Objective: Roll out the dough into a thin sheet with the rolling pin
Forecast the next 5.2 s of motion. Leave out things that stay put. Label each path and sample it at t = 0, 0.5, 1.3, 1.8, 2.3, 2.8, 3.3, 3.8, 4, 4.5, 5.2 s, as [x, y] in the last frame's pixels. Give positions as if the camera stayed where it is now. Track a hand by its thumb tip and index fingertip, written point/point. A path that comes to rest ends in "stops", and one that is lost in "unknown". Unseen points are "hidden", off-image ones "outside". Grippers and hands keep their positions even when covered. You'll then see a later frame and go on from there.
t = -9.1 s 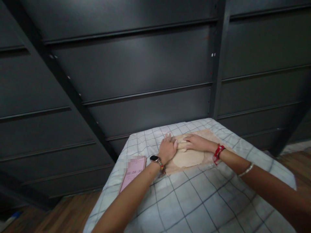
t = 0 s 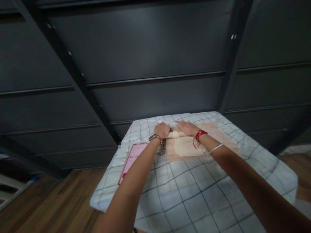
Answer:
wooden rolling pin: [176, 135] [178, 141] [179, 142] [180, 143] [183, 141] [184, 136] [199, 135] [195, 139] [193, 133] [191, 132] [193, 134]
left hand: [170, 129]/[168, 129] [170, 138]/[169, 137] [170, 141]/[170, 141] [170, 139]/[169, 139] [172, 139]/[172, 134] [177, 139]/[178, 130] [193, 136]/[193, 131] [187, 132]/[188, 129] [188, 130]/[186, 126] [185, 127]/[183, 124] [184, 129]/[182, 125]
right hand: [174, 131]/[173, 126] [175, 135]/[178, 140] [178, 144]/[171, 140] [180, 140]/[173, 141] [184, 137]/[180, 134] [192, 135]/[186, 135] [205, 134]/[200, 135] [200, 131]/[195, 131] [196, 126]/[192, 123] [194, 125]/[190, 122] [200, 131]/[199, 132]

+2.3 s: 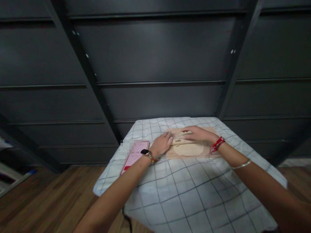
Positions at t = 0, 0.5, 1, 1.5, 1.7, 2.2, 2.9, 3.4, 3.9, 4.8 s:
wooden rolling pin: [182, 142] [183, 137] [198, 137] [194, 142] [192, 136] [190, 135] [192, 136] [192, 138] [189, 137] [189, 137]
left hand: [172, 139]/[172, 135] [176, 139]/[178, 131] [192, 137]/[192, 133] [187, 134]/[188, 131] [187, 132]/[186, 129] [185, 129]/[183, 127] [183, 131]/[182, 128] [181, 134]/[181, 131] [182, 134]/[183, 132] unknown
right hand: [184, 137]/[180, 135] [190, 136]/[186, 136] [203, 136]/[199, 137] [198, 134]/[194, 133] [195, 129]/[191, 126] [193, 128]/[189, 125] [198, 133]/[198, 135] [199, 142]/[200, 141] [193, 133]/[190, 130] [191, 131]/[187, 128]

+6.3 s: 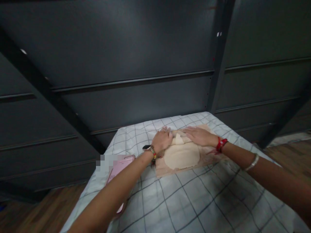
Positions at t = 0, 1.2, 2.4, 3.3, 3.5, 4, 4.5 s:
wooden rolling pin: [180, 140] [190, 135] [190, 139] [191, 140] [191, 138] [186, 138] [186, 136]
left hand: [173, 138]/[173, 134] [177, 134]/[177, 128] [183, 134]/[184, 130] [183, 135]/[181, 130] [182, 134]/[180, 128] [175, 130]/[175, 126] [175, 128]/[174, 125]
right hand: [186, 135]/[182, 133] [205, 136]/[199, 132] [197, 137]/[193, 135] [197, 142]/[193, 135] [199, 142]/[195, 139] [190, 130]/[186, 129] [190, 126]/[186, 124]

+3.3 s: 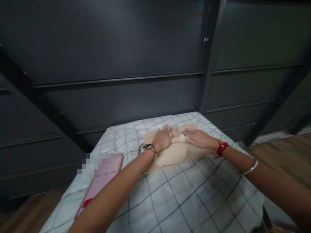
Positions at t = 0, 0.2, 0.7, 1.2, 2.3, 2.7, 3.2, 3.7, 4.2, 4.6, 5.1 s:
wooden rolling pin: [179, 138] [179, 137] [174, 137] [175, 135] [165, 134] [165, 133] [165, 134] [164, 135] [164, 135] [165, 136] [164, 134]
left hand: [171, 134]/[170, 129] [170, 133]/[169, 127] [164, 129]/[164, 125] [164, 128]/[164, 125] [155, 131]/[156, 130] [156, 131]/[158, 129] [156, 131]/[156, 132] [156, 133]/[155, 135] stops
right hand: [184, 140]/[181, 134] [186, 140]/[183, 137] [178, 130]/[175, 128] [178, 125]/[175, 124] [171, 135]/[170, 133] [170, 129]/[170, 131] [166, 136]/[163, 130] [165, 135]/[162, 136] [168, 136]/[164, 134] stops

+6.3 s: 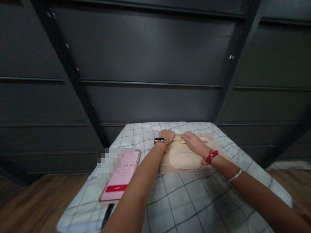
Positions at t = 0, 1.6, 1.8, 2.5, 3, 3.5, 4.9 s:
wooden rolling pin: [179, 138] [179, 136] [179, 136] [178, 136] [181, 131] [180, 139] [180, 140]
left hand: [172, 132]/[170, 135] [171, 127]/[169, 130] [171, 127]/[170, 128] unknown
right hand: [186, 140]/[182, 141] [189, 139]/[181, 139] [190, 140]/[181, 140] [185, 140]/[182, 141] [188, 134]/[188, 131] [183, 131]/[181, 129] [183, 139]/[179, 137]

